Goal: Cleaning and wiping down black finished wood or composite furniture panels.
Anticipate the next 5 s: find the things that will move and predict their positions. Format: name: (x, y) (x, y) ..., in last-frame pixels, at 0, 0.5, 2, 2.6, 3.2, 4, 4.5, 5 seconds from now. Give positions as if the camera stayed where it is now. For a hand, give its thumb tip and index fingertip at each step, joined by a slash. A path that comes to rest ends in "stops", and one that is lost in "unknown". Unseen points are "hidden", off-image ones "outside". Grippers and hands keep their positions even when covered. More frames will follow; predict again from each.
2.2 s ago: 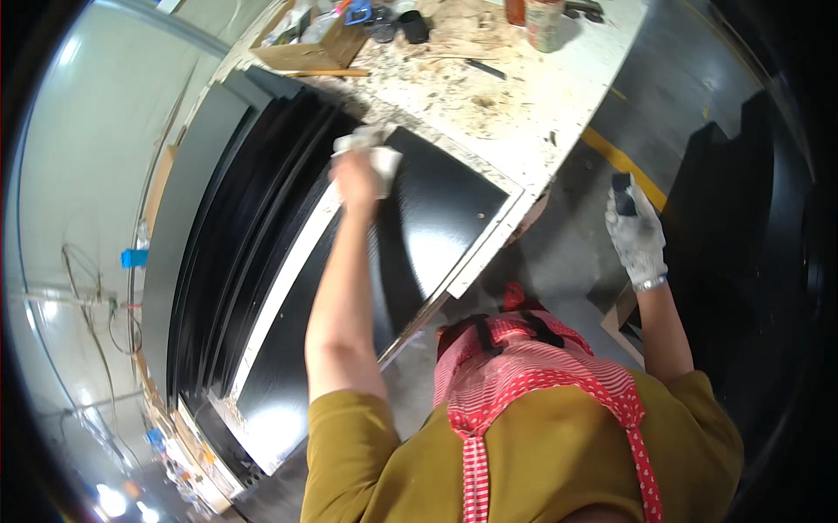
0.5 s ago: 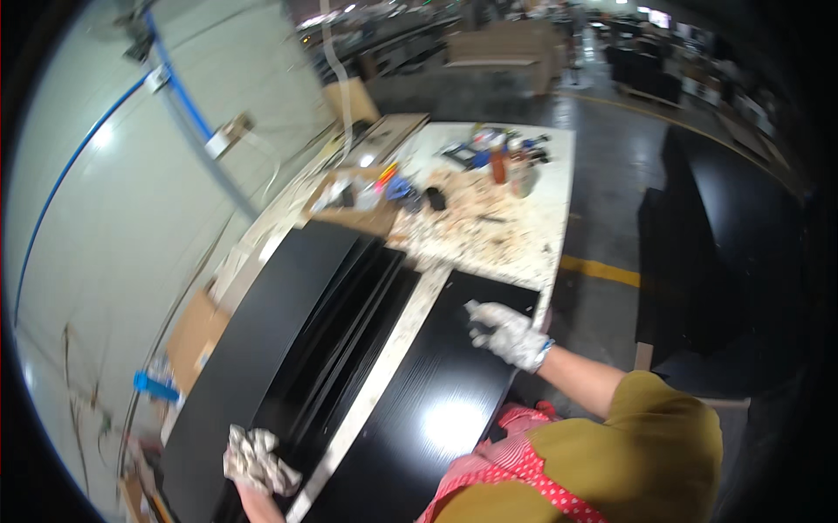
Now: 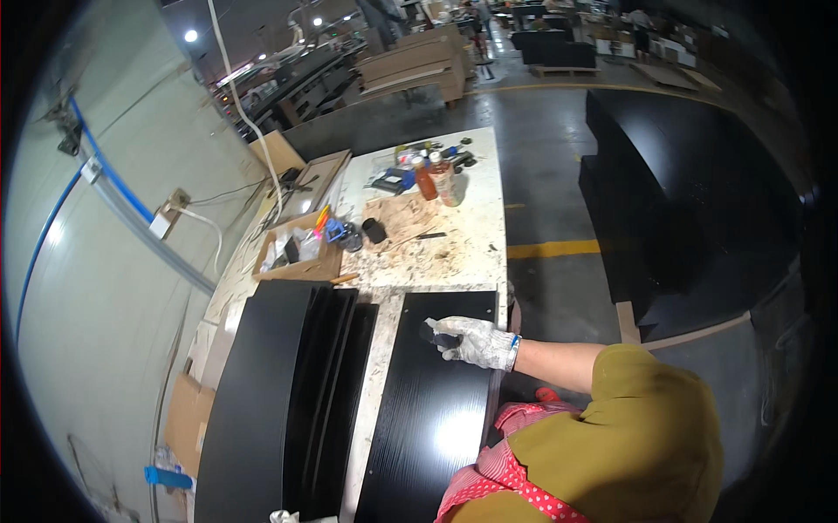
white wiping cloth: (284, 516) hidden outside (501, 379) (407, 402) (406, 405) (404, 402) (403, 398)
small black sanding pad: (440, 336) (451, 259) (460, 290) (465, 289) (407, 277) (496, 276) (512, 284) (495, 318)
long black wood panel: (249, 405) (288, 431) (421, 456) (426, 426) (435, 412) stops
left hand: (294, 522)/outside outside outside (484, 394)/(478, 378) (405, 405)/(382, 399) (404, 410)/(380, 404) unknown
right hand: (438, 323)/(437, 330) (458, 244)/(447, 247) (460, 278)/(456, 278) (466, 274)/(457, 275) (414, 280)/(396, 275) (506, 274)/(485, 277) (523, 281)/(500, 283) (505, 328)/(491, 308)

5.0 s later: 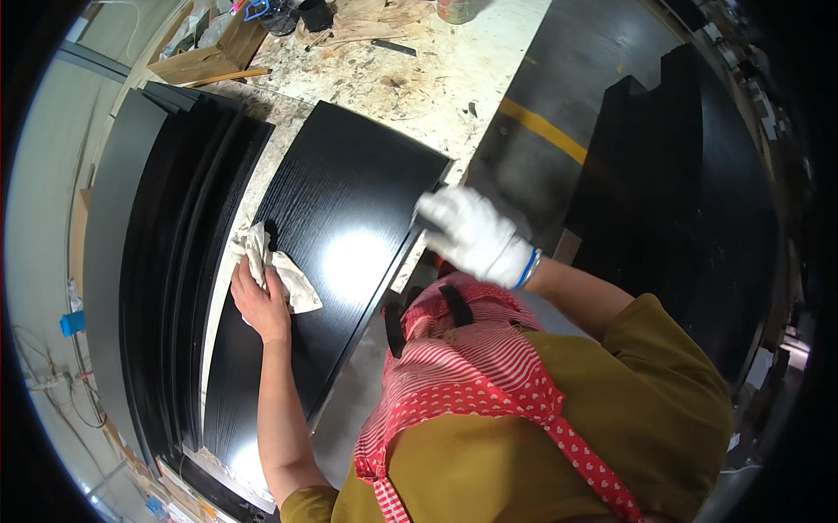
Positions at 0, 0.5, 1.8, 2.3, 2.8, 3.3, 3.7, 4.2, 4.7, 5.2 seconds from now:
white wiping cloth: (274, 265) (270, 270) (239, 439) (241, 436) (243, 432) (285, 426) (297, 449) (278, 447) stops
small black sanding pad: (424, 220) (369, 313) (326, 404) (285, 470) (255, 495) (258, 489) (262, 488) (218, 454) (196, 431) (196, 428)
long black wood panel: (321, 277) (301, 301) (275, 364) (257, 415) (256, 419) (252, 398) (239, 414) (257, 427) stops
left hand: (267, 269)/(244, 257) (254, 269)/(237, 249) (239, 437)/(222, 420) (239, 438)/(230, 416) (240, 434)/(226, 415) (276, 421)/(258, 419) (280, 437)/(260, 430) (280, 445)/(263, 435) stops
right hand: (431, 240)/(424, 205) (378, 331)/(364, 299) (329, 408)/(321, 396) (293, 472)/(277, 467) (265, 499)/(248, 493) (267, 489)/(263, 487) (266, 485)/(265, 484) (232, 458)/(227, 458) (200, 435)/(193, 428) (199, 436)/(196, 425)

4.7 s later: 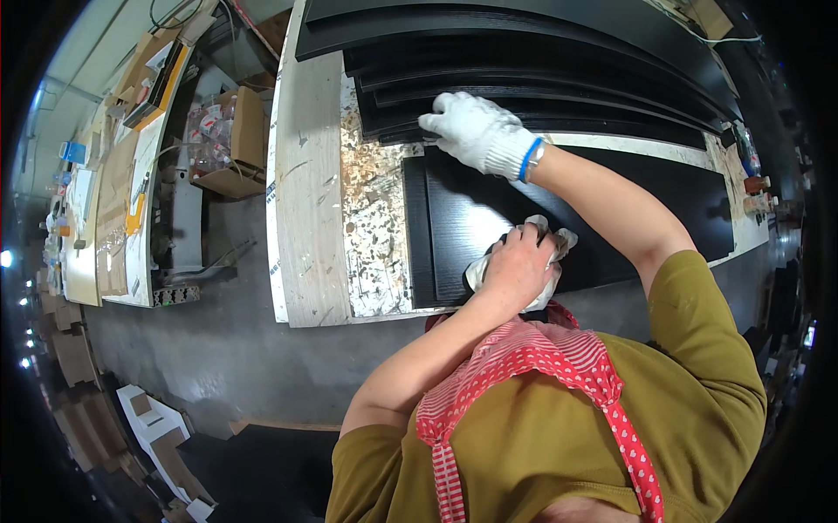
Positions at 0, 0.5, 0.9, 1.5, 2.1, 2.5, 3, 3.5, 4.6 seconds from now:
white wiping cloth: (534, 264) (532, 262) (517, 272) (528, 267) (494, 268) (459, 268) (603, 196) (331, 198) (350, 179)
small black sanding pad: (436, 128) (447, 128) (432, 131) (538, 144) (690, 167) (723, 176) (705, 190) hidden hidden
long black wood panel: (576, 225) (574, 223) (577, 221) (602, 208) (611, 210) (596, 212) (616, 214) (557, 225) (577, 219)
left hand: (550, 269)/(549, 241) (551, 270)/(547, 242) (549, 271)/(545, 240) (530, 270)/(532, 245) (496, 264)/(485, 239) (467, 260)/(443, 240) (599, 201)/(598, 183) (346, 191)/(325, 195) (353, 174)/(336, 172)
right hand: (442, 138)/(435, 123) (438, 137)/(445, 128) (435, 140)/(445, 132) (540, 146)/(546, 142) (692, 169)/(690, 170) (723, 177)/(721, 176) (713, 178)/(710, 169) (702, 177)/(701, 169) (705, 175)/(706, 174)

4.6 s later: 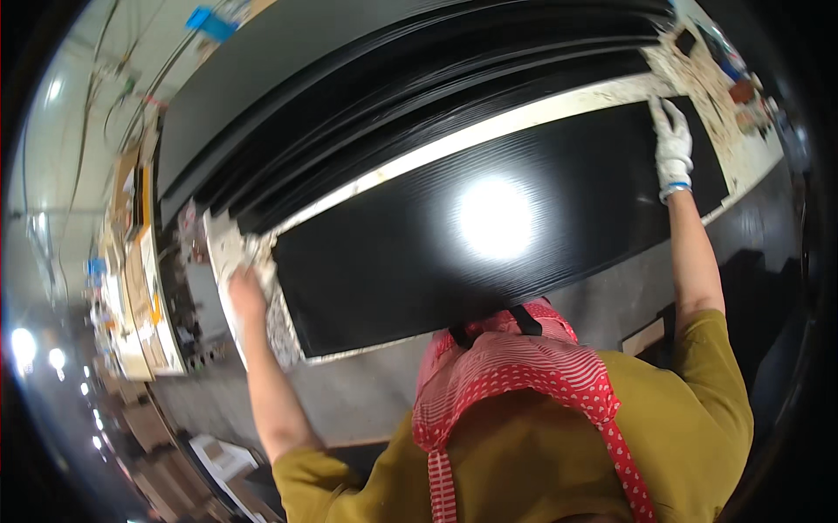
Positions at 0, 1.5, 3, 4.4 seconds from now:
white wiping cloth: (257, 265) (701, 271) (693, 260) (547, 320)
small black sanding pad: hidden (718, 158) (721, 171) (735, 184)
long black wood panel: (498, 220) (623, 179) (636, 174) (558, 208)
left hand: (254, 264)/(247, 263) (690, 261)/(694, 249) (705, 242)/(699, 236) (552, 298)/(543, 290)
right hand: (655, 105)/(662, 102) (718, 163)/(720, 148) (730, 175)/(723, 167) (744, 181)/(733, 176)

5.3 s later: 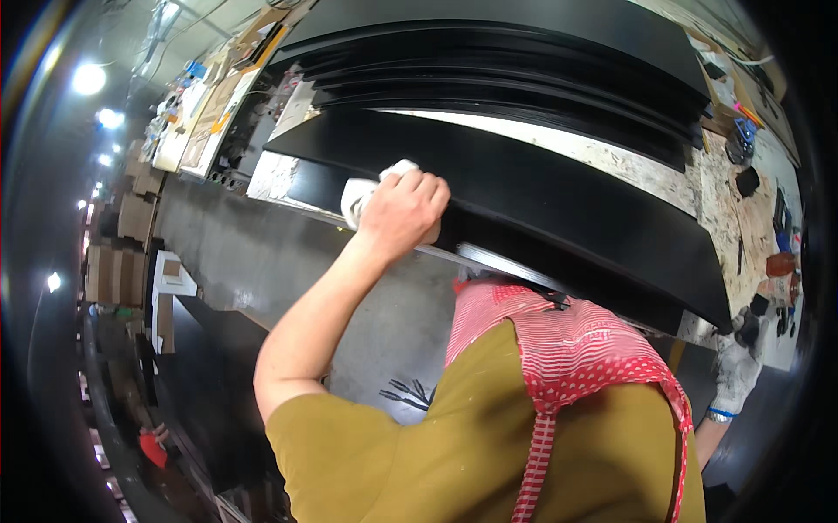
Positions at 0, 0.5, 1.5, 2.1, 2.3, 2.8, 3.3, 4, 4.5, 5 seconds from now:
white wiping cloth: (371, 196) (354, 164) (590, 221) (638, 318) (591, 180) (576, 183) (578, 180) (584, 178) (447, 113) (345, 143)
small black sanding pad: (752, 318) (760, 276) (721, 260) (717, 269) (722, 240) (699, 278) (699, 283) (649, 326) (559, 292) (487, 272)
long black wood panel: (530, 196) (621, 228) (601, 223) (626, 227) (614, 231) (595, 227) (598, 235) (596, 238) (564, 220) (519, 210)
left hand: (434, 207)/(436, 189) (397, 164)/(407, 142) (601, 194)/(609, 176) (636, 304)/(652, 296) (596, 165)/(602, 143) (577, 173)/(580, 145) (579, 167)/(584, 141) (586, 165)/(590, 140) (449, 100)/(456, 81) (354, 141)/(358, 113)
right hand: (760, 332)/(755, 317) (769, 283)/(768, 277) (728, 266)/(726, 262) (725, 282)/(724, 269) (720, 240)/(721, 229) (701, 272)/(702, 253) (695, 293)/(701, 269) (636, 332)/(661, 324) (556, 305)/(580, 295) (492, 283)/(513, 268)

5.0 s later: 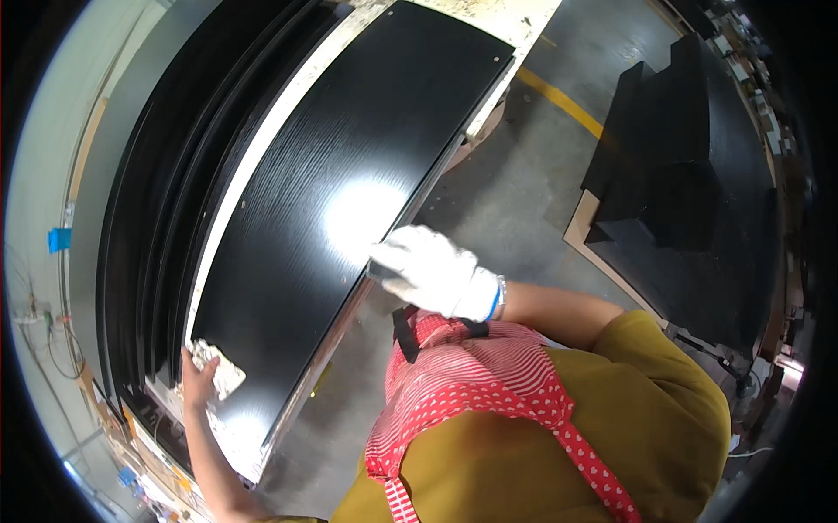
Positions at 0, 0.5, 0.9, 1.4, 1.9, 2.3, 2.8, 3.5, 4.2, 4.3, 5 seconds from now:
white wiping cloth: (216, 370) (221, 352) (228, 345) (237, 354) (293, 377) (294, 376) (283, 381) (270, 382) (262, 393) (261, 396) (219, 333)
small black sanding pad: (381, 269) (331, 341) (277, 424) (202, 419) (232, 436) (194, 398) (184, 369) (233, 210) (398, 5) outside hidden
long black wood panel: (327, 209) (289, 277) (277, 294) (285, 287) (282, 261) (311, 262) (306, 275) (297, 254) (336, 181) (339, 181) (356, 243)
left hand: (215, 361)/(190, 346) (221, 345)/(188, 323) (224, 341)/(202, 313) (236, 351)/(211, 327) (281, 363)/(262, 352) (289, 366)/(263, 344) (273, 366)/(250, 351) (260, 377)/(236, 364) (252, 387)/(228, 377) (252, 390)/(227, 380) (216, 319)/(210, 319)
right hand: (395, 266)/(384, 237) (342, 343)/(324, 316) (287, 425)/(273, 419) (220, 434)/(198, 416) (247, 438)/(242, 435) (211, 403)/(208, 404) (186, 373)/(182, 359) (234, 212)/(245, 204) (399, 3)/outside outside (417, 26)/(396, 16)

